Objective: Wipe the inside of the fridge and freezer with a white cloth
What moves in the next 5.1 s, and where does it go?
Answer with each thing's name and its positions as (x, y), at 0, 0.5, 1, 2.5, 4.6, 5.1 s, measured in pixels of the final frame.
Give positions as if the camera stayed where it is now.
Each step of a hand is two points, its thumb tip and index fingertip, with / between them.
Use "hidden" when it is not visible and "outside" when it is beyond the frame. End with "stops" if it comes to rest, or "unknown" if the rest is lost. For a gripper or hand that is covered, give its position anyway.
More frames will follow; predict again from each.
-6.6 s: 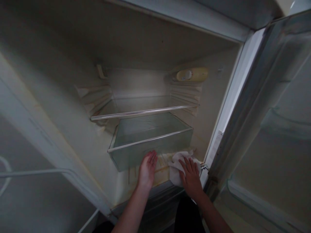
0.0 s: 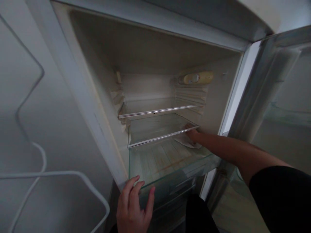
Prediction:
white cloth: hidden hidden hidden (176, 154) (146, 171) (162, 163)

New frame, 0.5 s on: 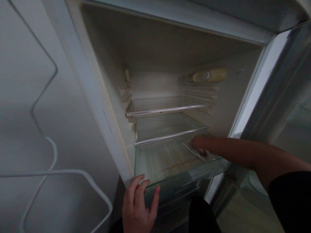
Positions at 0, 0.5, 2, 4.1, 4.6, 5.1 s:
white cloth: hidden hidden (181, 154) (151, 169) (167, 162) (184, 155)
left hand: (154, 188)/(149, 182) (155, 188)/(149, 183) (153, 189)/(148, 183) (154, 188)/(148, 183) (154, 187)/(149, 182) (195, 195)/(195, 180)

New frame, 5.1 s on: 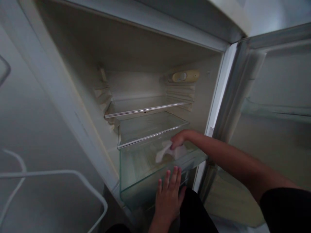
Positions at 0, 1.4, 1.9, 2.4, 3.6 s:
white cloth: (171, 151) (180, 167) (181, 186) (178, 137) (172, 160)
translucent green crisper drawer: (158, 162) (156, 135) stops
left hand: (181, 185)/(181, 172) (186, 183)/(192, 175) (207, 207)/(215, 193) (129, 183)/(111, 182) (126, 185)/(120, 189)

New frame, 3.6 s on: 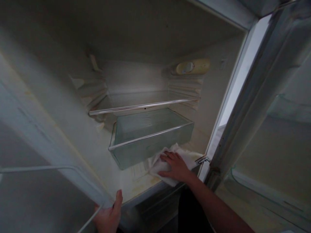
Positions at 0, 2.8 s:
left hand: (119, 191)/(112, 194) (275, 204)/(266, 192)

